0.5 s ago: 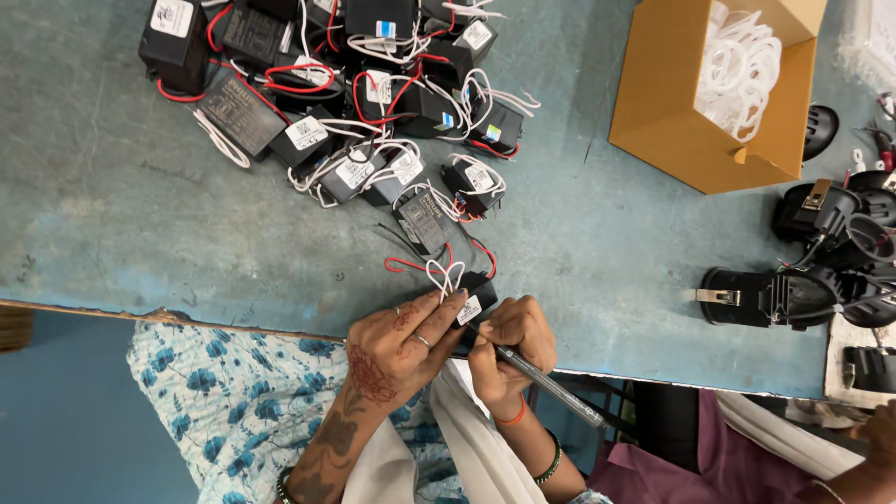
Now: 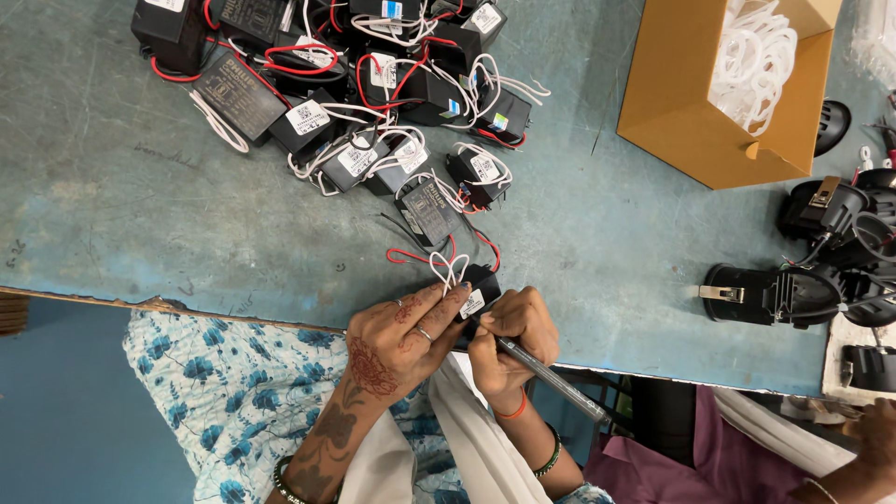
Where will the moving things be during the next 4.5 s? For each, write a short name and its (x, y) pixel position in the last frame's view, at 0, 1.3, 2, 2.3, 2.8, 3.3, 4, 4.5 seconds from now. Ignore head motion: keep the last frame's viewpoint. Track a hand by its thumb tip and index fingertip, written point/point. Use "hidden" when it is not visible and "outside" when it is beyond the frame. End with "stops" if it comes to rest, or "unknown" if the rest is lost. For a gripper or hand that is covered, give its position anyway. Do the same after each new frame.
grey marker pen: (546, 375) (551, 371) (554, 368) (553, 367) (559, 368) (539, 343) (550, 327) (487, 345)
black LED driver with white label and wires: (472, 294) (471, 294) (471, 294) (471, 294) (469, 292) (466, 287) (471, 268) (470, 267)
left hand: (460, 322)/(463, 288) (460, 317)/(463, 285) (459, 318)/(462, 286) (458, 318)/(463, 286) (458, 315)/(461, 284) (454, 309)/(457, 275) (465, 289)/(452, 227) (433, 315)/(391, 249)
right hand: (487, 325)/(494, 326) (494, 321)/(500, 326) (498, 319)/(504, 323) (497, 319)/(505, 325) (500, 321)/(509, 329) (489, 303)/(497, 309) (514, 287)/(513, 283) (444, 335)/(443, 329)

